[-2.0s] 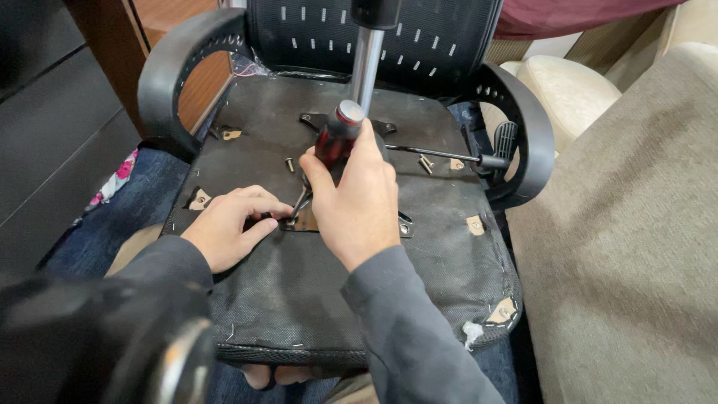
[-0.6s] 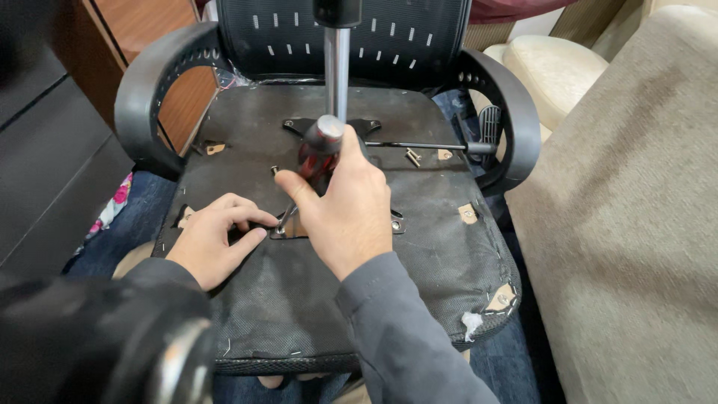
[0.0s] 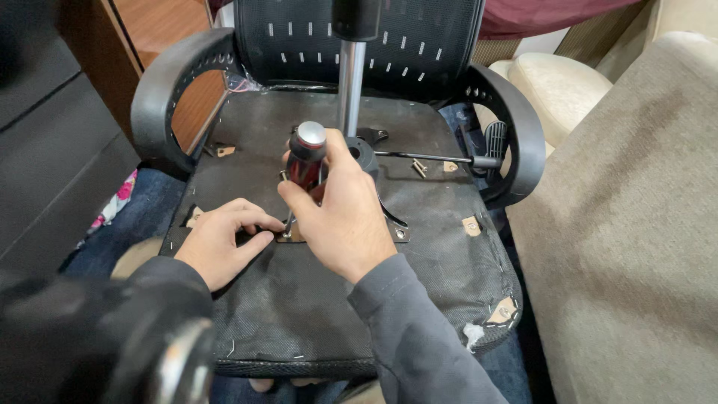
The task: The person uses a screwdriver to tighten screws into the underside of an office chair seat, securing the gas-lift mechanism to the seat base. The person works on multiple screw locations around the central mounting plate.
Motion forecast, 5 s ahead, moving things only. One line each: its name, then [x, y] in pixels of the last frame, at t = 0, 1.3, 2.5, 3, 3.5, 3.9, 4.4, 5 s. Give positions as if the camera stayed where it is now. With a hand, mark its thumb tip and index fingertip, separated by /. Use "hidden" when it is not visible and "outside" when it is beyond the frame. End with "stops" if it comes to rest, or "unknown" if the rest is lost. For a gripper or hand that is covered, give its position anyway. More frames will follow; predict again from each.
red and black screwdriver: [303, 168] [272, 175] [343, 188] [333, 186] [332, 180] [320, 175] [322, 176] [322, 157]
right hand: [274, 183]/[298, 153] [300, 191]/[309, 173] [321, 196]/[336, 167] [310, 193]/[322, 169] [302, 189]/[329, 167] [284, 187]/[296, 160] [290, 180]/[309, 145] [302, 166]/[334, 126]

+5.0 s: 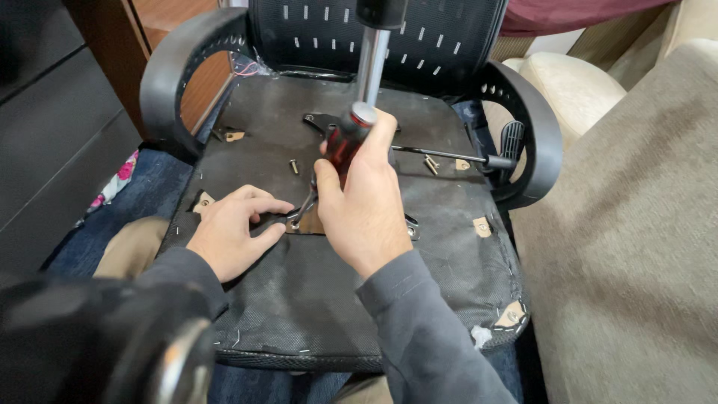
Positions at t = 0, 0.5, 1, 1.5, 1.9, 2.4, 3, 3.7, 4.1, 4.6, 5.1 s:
red and black screwdriver: [341, 150] [339, 152] [335, 151] [332, 151] [330, 160] [329, 156] [331, 157] [328, 150] [322, 149] [329, 139] [330, 147]
right hand: [320, 159]/[355, 119] [306, 157]/[324, 144] [311, 171]/[346, 142] [302, 176]/[343, 146] [304, 160]/[329, 146] [302, 178]/[339, 157] [299, 162]/[328, 122] [314, 180]/[326, 127] [296, 161]/[341, 149] [310, 143]/[344, 99] [335, 172]/[331, 96]

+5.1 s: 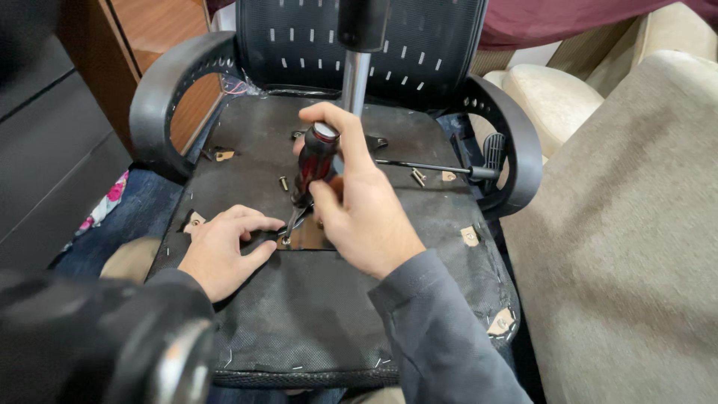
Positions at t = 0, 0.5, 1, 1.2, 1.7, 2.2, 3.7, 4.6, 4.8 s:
red and black screwdriver: [312, 168] [300, 164] [310, 159] [307, 166] [304, 161] [302, 163] [374, 195] [356, 248] [363, 248]
left hand: [272, 248]/[279, 227] [271, 247]/[278, 227] [271, 247]/[278, 227] [269, 247]/[277, 228] [271, 247]/[278, 228] [269, 247]/[276, 226] [307, 238]/[311, 206] [289, 237]/[294, 225] [277, 242]/[283, 233]
right hand: [317, 192]/[311, 120] [283, 178]/[312, 153] [286, 181]/[307, 164] [286, 186]/[308, 164] [274, 190]/[308, 177] [274, 185]/[287, 164] [359, 206]/[365, 207] [344, 259]/[352, 251] [355, 263]/[363, 252]

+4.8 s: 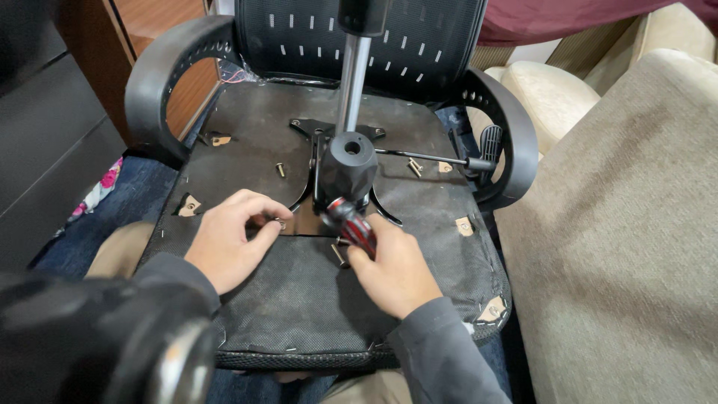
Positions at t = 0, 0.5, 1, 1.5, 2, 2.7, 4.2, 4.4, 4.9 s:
red and black screwdriver: [361, 233] [367, 238] [360, 236] [358, 235] [355, 252] [215, 267] [165, 330] [155, 332] [152, 328]
black office chair: [332, 191] [332, 191] [331, 192] [299, 193] [291, 194] [263, 191] [212, 196] [200, 194] [200, 194]
left hand: [276, 227]/[282, 218] [200, 234]/[212, 220] [152, 283]/[130, 252] [190, 322]/[166, 288] [168, 308]/[201, 283] [201, 273]/[229, 258] [151, 352]/[164, 322] [147, 339]/[153, 322] [145, 334]/[155, 315]
right hand: [353, 247]/[362, 237] [353, 247]/[367, 232] [354, 244]/[361, 225] [357, 245]/[360, 229] [357, 267]/[350, 231] [198, 269]/[208, 251] [132, 351]/[163, 333] [106, 338]/[146, 315] [120, 337]/[144, 313]

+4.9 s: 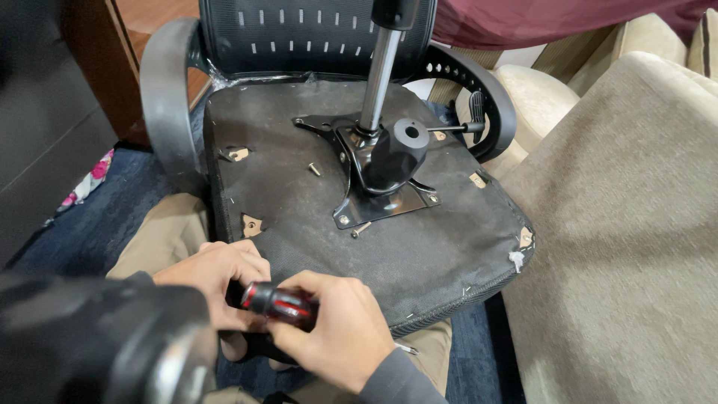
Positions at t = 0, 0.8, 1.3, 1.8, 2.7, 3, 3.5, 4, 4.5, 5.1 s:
red and black screwdriver: [297, 310] [378, 235] [372, 231] [367, 234] [331, 224] [373, 212] [324, 265] [316, 264] [314, 264] [320, 260]
left hand: [254, 328]/[257, 308] [270, 322]/[292, 283] [265, 323]/[296, 268] [262, 322]/[297, 265] [262, 325]/[297, 252] [265, 324]/[305, 245] [266, 327]/[277, 311] [264, 325]/[282, 310] [272, 329]/[275, 300] [271, 317]/[289, 305]
right hand: [277, 322]/[280, 299] [364, 229]/[375, 216] [358, 225]/[367, 214] [349, 229]/[360, 212] [302, 244]/[337, 185] [372, 197]/[381, 188] [323, 282]/[330, 264] [315, 279]/[324, 257] stops

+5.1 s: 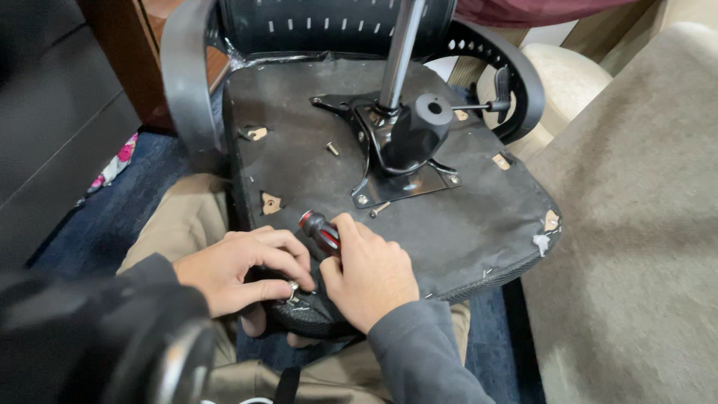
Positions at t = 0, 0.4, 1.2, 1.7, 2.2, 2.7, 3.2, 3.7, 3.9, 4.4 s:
left hand: [285, 297]/[303, 286] [285, 291]/[298, 282] [288, 292]/[299, 282] [280, 293]/[300, 271] [290, 298]/[290, 275] [284, 291]/[291, 280] [279, 293]/[301, 284] [285, 299]/[290, 286] [277, 291]/[301, 284] [282, 296]/[289, 287]

